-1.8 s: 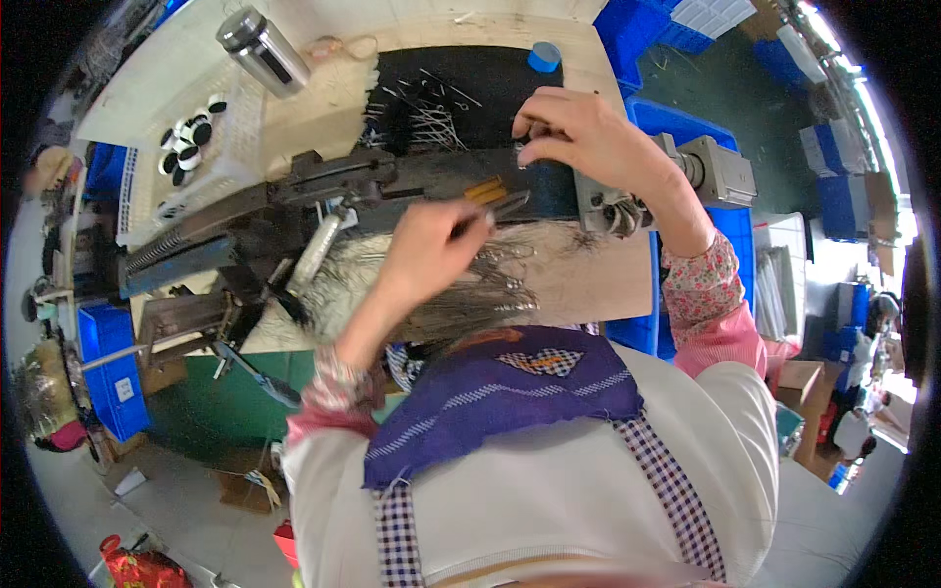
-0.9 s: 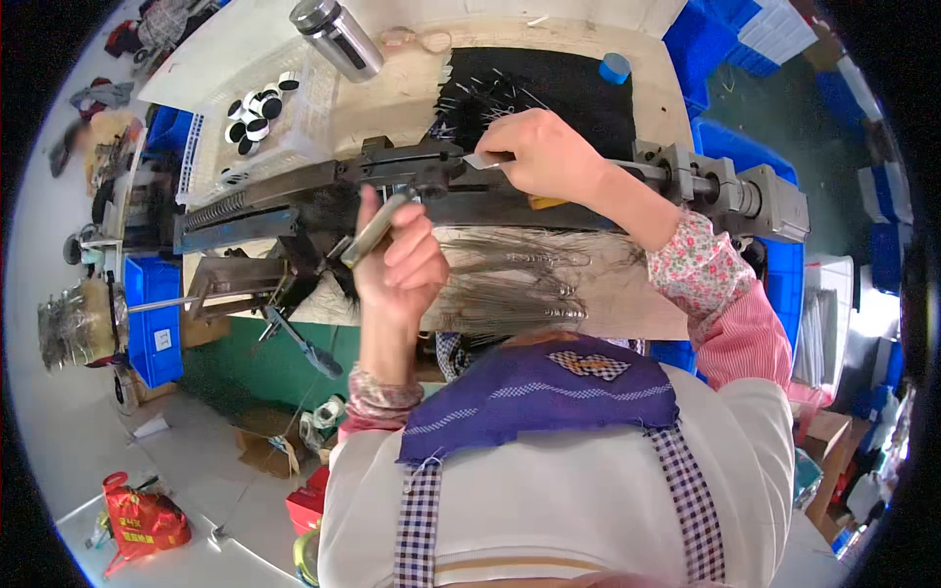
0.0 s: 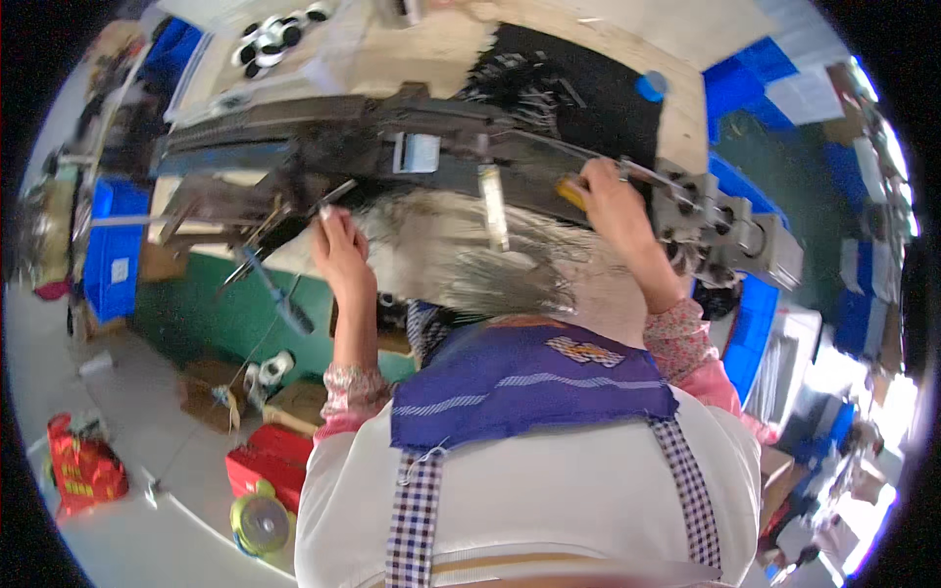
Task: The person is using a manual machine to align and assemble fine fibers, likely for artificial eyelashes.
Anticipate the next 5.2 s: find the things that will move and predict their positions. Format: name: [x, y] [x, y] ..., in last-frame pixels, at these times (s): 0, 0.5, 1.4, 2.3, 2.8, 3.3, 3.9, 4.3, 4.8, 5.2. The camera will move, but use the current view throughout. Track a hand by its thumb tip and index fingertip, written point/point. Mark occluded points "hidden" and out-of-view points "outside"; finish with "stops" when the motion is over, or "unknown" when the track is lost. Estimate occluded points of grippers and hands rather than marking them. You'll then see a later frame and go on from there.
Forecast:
small yellow channel tray: [572, 193] [579, 267] [558, 142] [541, 139] [543, 142] [533, 136] [572, 176] [582, 207] stops
flat gray metal plate: hidden hidden [578, 108] [543, 132] [545, 131] hidden hidden hidden [677, 248] [634, 209]
blue-handled lever: [278, 297] [278, 297] [278, 297] [278, 297] [278, 297] [278, 297] [278, 297] [278, 297] [264, 264] [265, 300]
U-shaped brush wire: hidden hidden hidden hidden hidden hidden hidden hidden [610, 227] [538, 203]
left hand: [327, 208]/[345, 215] [574, 152]/[579, 175] [539, 133]/[592, 148] [478, 126]/[553, 130] [478, 128]/[555, 136] [456, 136]/[529, 146] [549, 174]/[568, 174] [369, 262]/[323, 225] [322, 276]/[280, 258] [510, 245]/[518, 245]
right hand: [583, 189]/[589, 177] [598, 260]/[599, 249] [565, 129]/[550, 124] [571, 138]/[566, 130] [571, 152]/[562, 137] [575, 160]/[565, 123] [584, 268]/[581, 247] [555, 246]/[552, 230] [654, 232]/[659, 227] [644, 188]/[635, 178]

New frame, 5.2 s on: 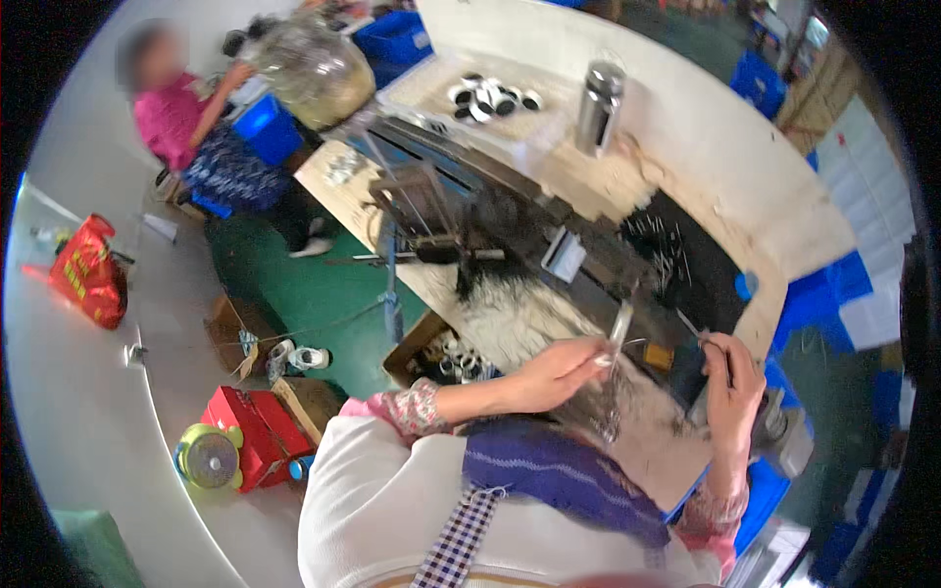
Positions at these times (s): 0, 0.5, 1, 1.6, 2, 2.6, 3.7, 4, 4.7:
small yellow channel tray: [659, 356] [659, 356] [659, 356] [659, 356] [659, 356] [659, 356] [645, 347] [640, 352] [697, 324]
flat gray metal plate: [697, 369] [670, 326] [670, 311] [669, 292] [647, 291] [642, 287] hidden hidden hidden
silver clamp lever: [619, 332] [628, 324] [566, 274] [566, 274] [566, 274] [583, 277] [629, 316] stops
U-shaped brush wire: [669, 301] [675, 271] [679, 244] hidden hidden hidden hidden hidden hidden
U-shaped brush wire: [629, 343] [632, 297] [638, 352] hidden hidden hidden [680, 312] stops
left hand: [605, 360]/[607, 364] [633, 336]/[630, 353] [638, 364]/[630, 361] [637, 290]/[639, 287] [581, 280]/[596, 317] [570, 237]/[609, 265] [452, 261]/[464, 271] [663, 333]/[652, 353] [656, 295]/[655, 316]
right hand: [712, 351]/[709, 342] [684, 337]/[681, 324] [696, 275]/[699, 271] [667, 301]/[673, 289] [645, 287]/[652, 277] [639, 291]/[642, 280] [657, 353]/[660, 346] [657, 345]/[661, 339] [714, 330]/[717, 319]

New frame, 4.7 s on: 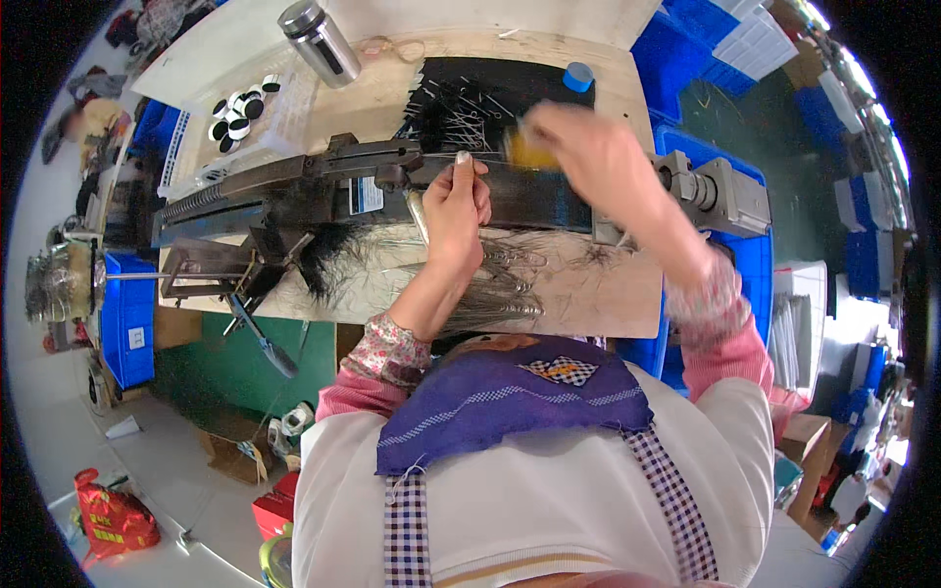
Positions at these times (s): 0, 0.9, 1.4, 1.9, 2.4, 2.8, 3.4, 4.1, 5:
small yellow channel tray: [529, 150] [460, 153] [456, 154] [458, 155] [459, 153] [455, 153] [449, 156] [448, 151] [505, 197]
flat gray metal plate: hidden [506, 93] [462, 148] [466, 146] [466, 135] [462, 149] [447, 151] hidden hidden
left hand: [466, 154]/[482, 173] [406, 147]/[487, 144] [403, 170]/[469, 152] [406, 156]/[477, 147] [399, 169]/[467, 153] [399, 165]/[462, 151] [397, 160]/[461, 147] [391, 164]/[444, 162] [422, 303]/[419, 248]
right hand: [549, 143]/[542, 131] [511, 100]/[502, 72] [484, 146]/[476, 138] [497, 150]/[486, 140] [484, 135]/[477, 126] [488, 146]/[476, 141] [469, 155]/[463, 147] [481, 151]/[481, 140] [524, 257]/[521, 246]

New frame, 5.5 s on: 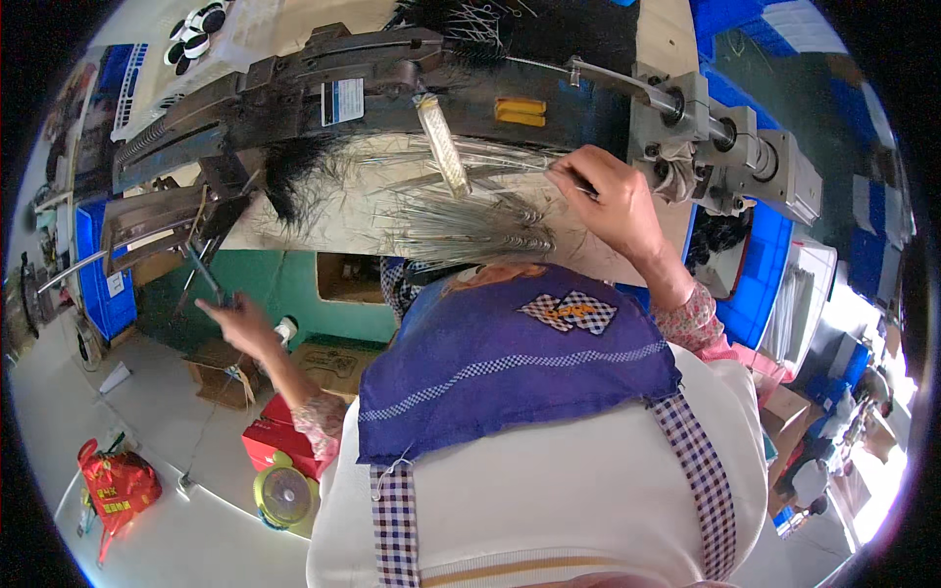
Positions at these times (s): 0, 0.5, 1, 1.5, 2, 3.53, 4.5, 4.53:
small yellow channel tray: [519, 112] [519, 112] [519, 112] [519, 112] [519, 112] [541, 129] [503, 69] [500, 72]
flat gray metal plate: [582, 184] [559, 133] [527, 75] [518, 60] [507, 44] hidden [516, 34] [513, 35]
silver clamp lever: [443, 146] [443, 146] [421, 116] [411, 137] stops
blue-handled lever: [207, 276] [232, 287] stops
U-shaped brush wire: [503, 57] [503, 57] [496, 10] outside hidden hidden hidden hidden
U-shaped brush wire: [512, 169] [562, 158] [381, 78] [549, 140] hidden [492, 61] stops
left hand: [236, 290]/[196, 296] [494, 202]/[495, 161] [432, 118]/[462, 147] [515, 156]/[512, 163] [432, 53]/[440, 42] [260, 190]/[279, 188] [476, 59]/[496, 82] [473, 58]/[493, 81]
right hand: [559, 175]/[566, 165] [654, 156]/[624, 112] [552, 74]/[535, 56] outside [492, 55]/[487, 41] [548, 122]/[559, 114] [506, 55]/[487, 45] [506, 55]/[488, 46]

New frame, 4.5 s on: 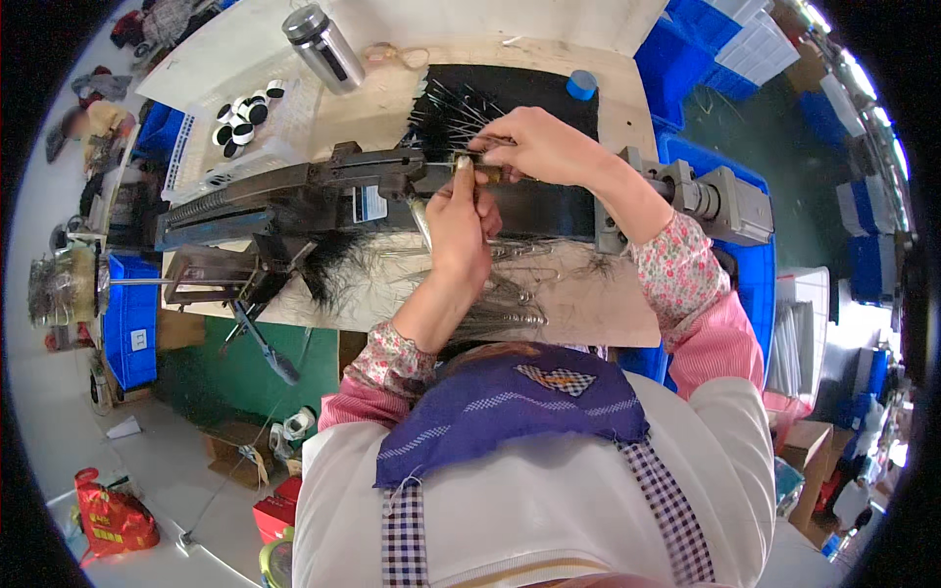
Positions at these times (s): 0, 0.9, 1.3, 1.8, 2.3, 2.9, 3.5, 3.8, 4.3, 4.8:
small yellow channel tray: [490, 173] [464, 164] [461, 160] [450, 161] [471, 174] [504, 220] stops
flat gray metal plate: [494, 141] [468, 141] [467, 151] [459, 150] [523, 199] [589, 259] [568, 249] [585, 173] [506, 178] [525, 141]
silver clamp lever: [421, 222] [421, 222] [421, 222] [421, 222] [421, 222] [421, 222] [421, 222] [421, 222] [368, 214] [339, 228]
blue-handled lever: [266, 347] [266, 347] [266, 347] [266, 347] [266, 347] [256, 320] [269, 339] stops
U-shaped brush wire: hidden hidden hidden hidden hidden hidden [487, 276] [411, 260] [299, 218] [506, 173]
left hand: [466, 163]/[482, 181] [401, 174]/[472, 154] [401, 169]/[468, 152] [385, 166]/[440, 172] [430, 171]/[461, 170] [297, 317]/[252, 302] [482, 310]/[450, 242] [435, 275]/[445, 278] [318, 224]/[325, 216] [525, 186]/[523, 195]
right hand: [490, 159]/[477, 152] [491, 143]/[476, 127] [490, 153]/[486, 146] [490, 164]/[479, 141] [524, 221]/[512, 193] [564, 269]/[571, 250] [542, 258]/[533, 239] [555, 169]/[550, 159] [525, 174]/[518, 167] [513, 153]/[502, 133]

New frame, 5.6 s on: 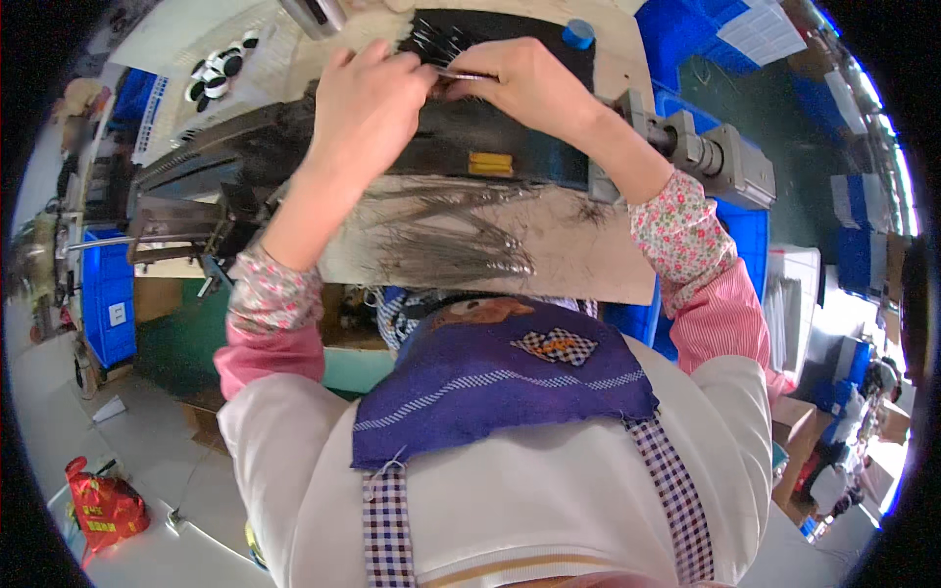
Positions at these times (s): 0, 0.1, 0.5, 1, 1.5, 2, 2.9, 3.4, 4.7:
small yellow channel tray: [491, 163] [491, 163] [491, 163] [491, 163] [508, 136] [490, 123] [448, 96] stops
flat gray metal plate: [466, 75] [458, 76] [432, 90] [418, 105] hidden hidden [477, 74] [499, 43] [448, 79]
silver clamp lever: [318, 164] [319, 164] [321, 161] [402, 159] [401, 160] [401, 160] [401, 160] hidden hidden
left hand: [406, 93]/[422, 83] [384, 92]/[400, 72] [330, 144]/[342, 175] [439, 163]/[429, 153] [277, 198]/[302, 202] [536, 117]/[541, 146] [455, 98]/[475, 115] [382, 93]/[477, 88] [382, 98]/[461, 89]
right hand: [455, 93]/[449, 78] [442, 88]/[438, 73] [429, 99]/[433, 87] [433, 106]/[431, 102] [525, 147]/[515, 130] [498, 141]/[508, 128] [474, 88]/[461, 83] [500, 54]/[493, 34] [473, 82]/[461, 70]

